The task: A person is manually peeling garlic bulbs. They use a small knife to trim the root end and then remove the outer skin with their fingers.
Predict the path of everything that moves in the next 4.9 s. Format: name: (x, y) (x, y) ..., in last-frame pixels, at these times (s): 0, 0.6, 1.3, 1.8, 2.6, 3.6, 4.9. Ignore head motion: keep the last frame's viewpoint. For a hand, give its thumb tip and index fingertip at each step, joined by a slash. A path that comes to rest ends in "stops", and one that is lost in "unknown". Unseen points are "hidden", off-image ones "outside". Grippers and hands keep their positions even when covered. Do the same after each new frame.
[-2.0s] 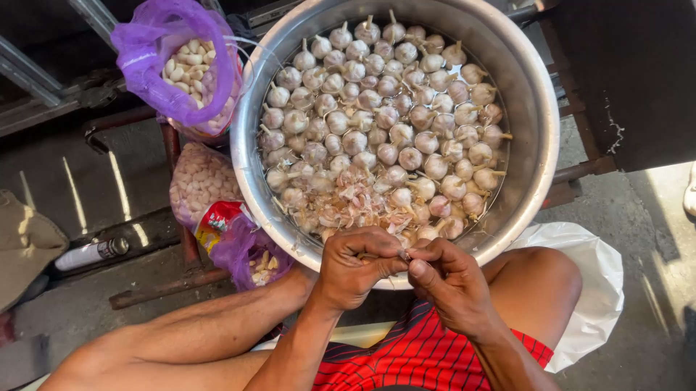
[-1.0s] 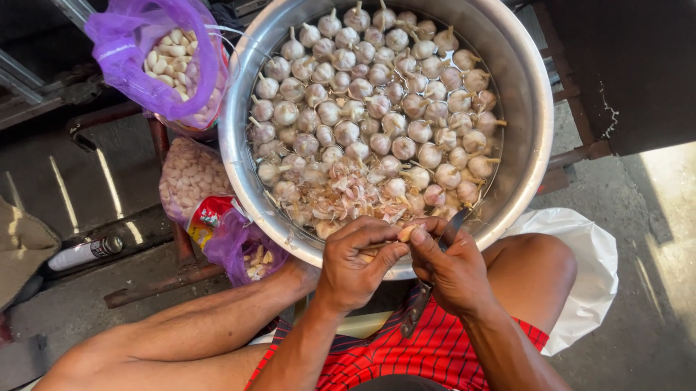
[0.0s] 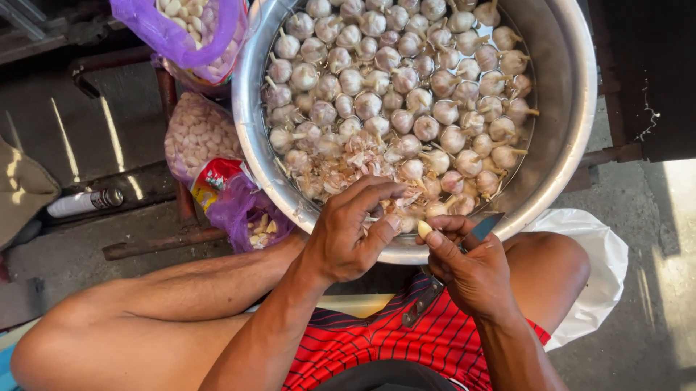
small knife: (452, 266) (456, 261) (457, 265) (447, 261) (441, 263) (447, 229) (415, 236)
garlic clove: (424, 229) (426, 231) (429, 233) (419, 227) (405, 229) hidden hidden
garlic clove: hidden hidden hidden hidden hidden (358, 196) (393, 222)
left hand: (396, 213)/(402, 192) (414, 235)/(414, 233) (421, 228)/(411, 237) (410, 223)/(402, 231) (346, 192)/(344, 183) (372, 197)/(371, 186) (398, 228)/(398, 200)
right hand: (428, 235)/(430, 224) (430, 238)/(431, 224) (436, 240)/(436, 220) (421, 237)/(422, 217) (407, 235)/(408, 221) (441, 168)/(422, 168) (415, 241)/(407, 206)

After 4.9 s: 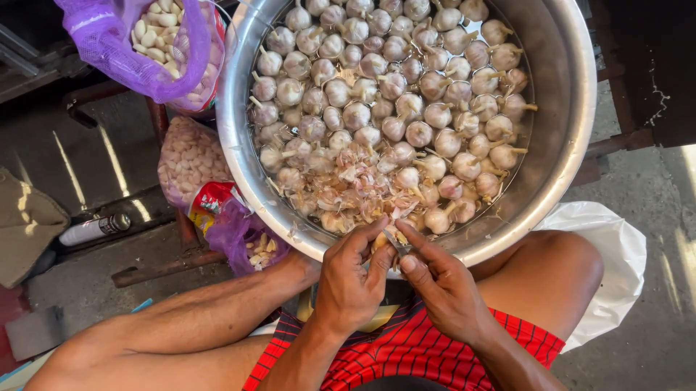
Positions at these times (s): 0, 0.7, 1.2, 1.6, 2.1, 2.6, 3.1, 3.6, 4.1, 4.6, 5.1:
small knife: (407, 254) (409, 259) (402, 245) (395, 257) (441, 282) (451, 264) (436, 261) (435, 272) (442, 265) (448, 263) (442, 272)
garlic clove: (382, 241) (404, 253) (390, 249) (382, 256) (405, 248) (407, 248) (396, 242) (402, 250) (403, 246) (414, 240) (415, 243)
left hand: (387, 248)/(385, 219) (397, 263)/(397, 242) (397, 259)/(394, 236) (392, 265)/(387, 255) (397, 260)/(406, 232) (407, 265)/(402, 235) (395, 258)/(387, 258) (381, 269)/(379, 260) (389, 248)/(386, 250) (407, 255)/(399, 237) (399, 245)/(392, 250)
right hand: (406, 261)/(398, 222) (411, 272)/(402, 244) (401, 254)/(394, 250) (403, 270)/(393, 236) (432, 249)/(440, 262) (444, 221)/(438, 230) (402, 241)/(405, 242) (411, 245)/(405, 242) (416, 247)/(424, 245) (421, 244)/(418, 236) (417, 248)/(419, 245)

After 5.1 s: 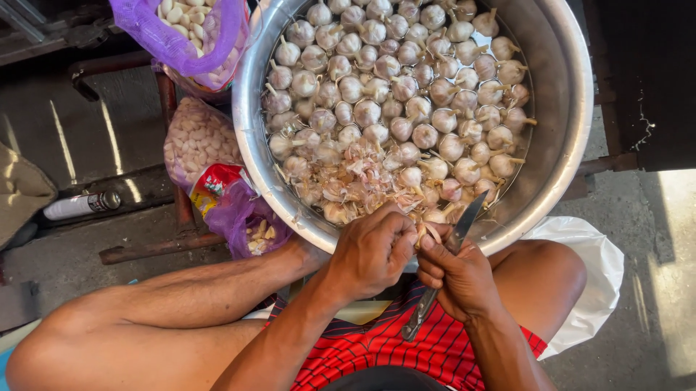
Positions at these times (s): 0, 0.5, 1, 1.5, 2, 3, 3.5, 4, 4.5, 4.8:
small knife: (446, 264) (448, 261) (453, 257) (455, 260) (463, 254) (456, 249) (280, 215) (442, 240) (450, 255) (440, 260)
garlic clove: (424, 234) (418, 241) (422, 241) (429, 243) (427, 238) (418, 236) (267, 237) hidden hidden hidden
garlic clove: hidden hidden hidden hidden hidden hidden hidden (404, 222) (423, 230) (418, 229)
left hand: (411, 233)/(403, 238) (410, 229)/(404, 231) (417, 239)/(408, 225) (400, 222)/(394, 236) (411, 239)/(409, 240) (371, 216)/(372, 203) (352, 210)/(352, 197) (397, 217)/(398, 212) (406, 226)/(414, 218) (420, 238)/(419, 223)
right hand: (424, 240)/(425, 237) (424, 244)/(421, 238) (430, 239)/(425, 230) (439, 238)/(431, 231) (441, 235)/(434, 226) (418, 244)/(427, 230) (272, 235)/(285, 233) (416, 226)/(417, 219) (435, 230)/(430, 225) (425, 233)/(421, 227)

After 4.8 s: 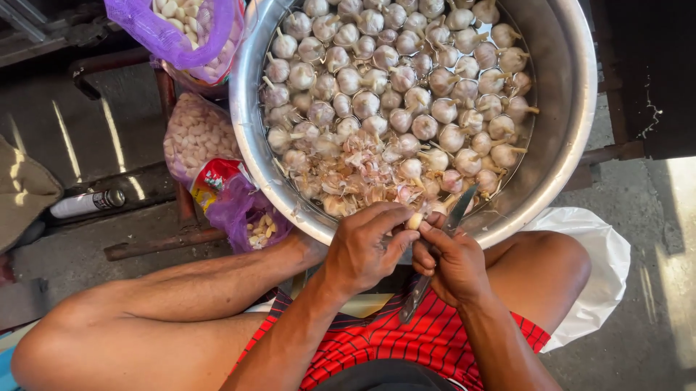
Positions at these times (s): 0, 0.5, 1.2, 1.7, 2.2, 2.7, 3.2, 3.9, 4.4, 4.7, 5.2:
small knife: (438, 252) (445, 252) (453, 249) (454, 252) (454, 251) (459, 250) (456, 255) (454, 255) (450, 253) (448, 254) (321, 245)
garlic clove: (414, 220) (415, 220) (418, 228) (418, 227) (419, 229) (416, 234) (420, 229) (427, 228) (423, 223) (424, 222) (292, 243)
left hand: (416, 229)/(414, 214) (409, 224)/(411, 227) (405, 214)/(406, 221) (413, 233)/(417, 199) (403, 226)/(417, 208) (395, 222)/(402, 223) (397, 230)/(404, 231) (425, 244)/(422, 221) (403, 210)/(410, 211) (380, 195)/(392, 202) (268, 159)/(267, 136)
right hand: (422, 225)/(418, 219) (427, 223)/(424, 222) (425, 232)/(421, 218) (423, 230)/(421, 216) (426, 234)/(428, 225) (416, 245)/(422, 222) (420, 245)/(425, 221) (439, 235)/(433, 222) (434, 230)/(421, 208) (432, 231)/(419, 206) (289, 249)/(292, 239)

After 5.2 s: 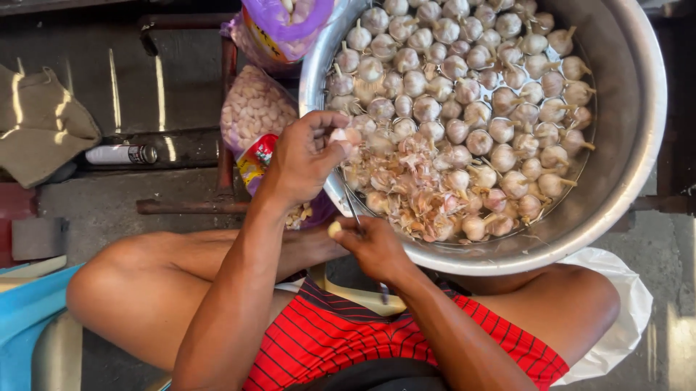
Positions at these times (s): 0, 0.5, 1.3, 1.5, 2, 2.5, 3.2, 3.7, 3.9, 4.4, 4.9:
small knife: (363, 237) (473, 237) (494, 249) (490, 253) (492, 257) (493, 261) (492, 264) (493, 265) (486, 265) (491, 265) (496, 267)
garlic clove: (345, 138) (441, 200) (472, 227) (469, 229) (466, 229) (463, 234) (470, 233) (471, 238) (470, 236) (475, 238) (462, 241)
left hand: (345, 143)/(346, 120) (445, 201)/(448, 183) (470, 221)/(473, 222) (460, 219)/(472, 220) (468, 231)/(463, 217) (466, 221)/(457, 223) (463, 229)/(464, 231) (463, 196)/(472, 194) (477, 250)/(474, 229) (477, 245)/(478, 239) (454, 215)/(448, 217)
right hand: (333, 234)/(335, 226) (450, 213)/(450, 193) (482, 221)/(480, 221) (471, 234)/(473, 228) (472, 232)/(481, 230) (469, 236)/(478, 236) (472, 237)/(478, 237) (475, 243)/(474, 222) (475, 242)/(475, 228) (479, 243)/(474, 231) (471, 248)/(473, 231)

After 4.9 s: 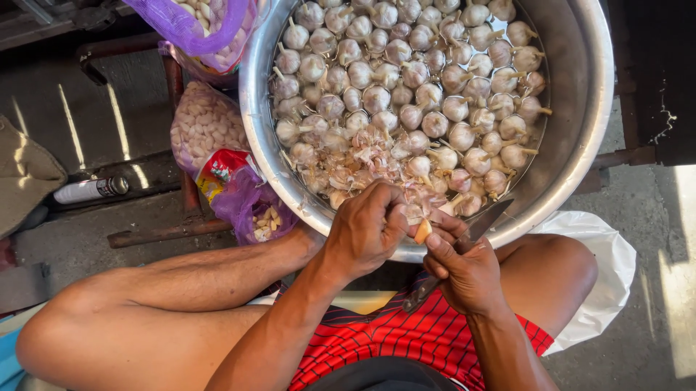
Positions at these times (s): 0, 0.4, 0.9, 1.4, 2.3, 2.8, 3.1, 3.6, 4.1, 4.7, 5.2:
small knife: (458, 252) (453, 256) (456, 246) (457, 251) (448, 256) (435, 253) (453, 244) (471, 256) (487, 267) (581, 313) (582, 347)
garlic clove: (422, 230) (425, 221) (423, 222) (426, 220) (427, 228) (266, 221) hidden hidden hidden hidden hidden
clump of garlic skins: (372, 162) (372, 162) (372, 162) (372, 162) (372, 162) (372, 162) (372, 162) (372, 162) (412, 192) (420, 166) (405, 146)
left hand: (402, 207)/(398, 210) (414, 233)/(414, 234) (399, 204)/(402, 186) (429, 224)/(423, 217) (401, 209)/(402, 189) (266, 226)/(268, 214) (263, 226)/(265, 206) (418, 164)/(407, 122) (427, 229)/(406, 182) (411, 177)/(406, 149) (378, 158)/(390, 128)
right hand: (431, 236)/(432, 219) (434, 230)/(435, 218) (429, 226)/(427, 208) (439, 230)/(432, 213) (426, 234)/(426, 222) (415, 227)/(412, 215) (434, 225)/(428, 203) (454, 235)/(447, 209) (476, 242)/(462, 223) (582, 282)/(564, 262) (585, 318)/(575, 309)

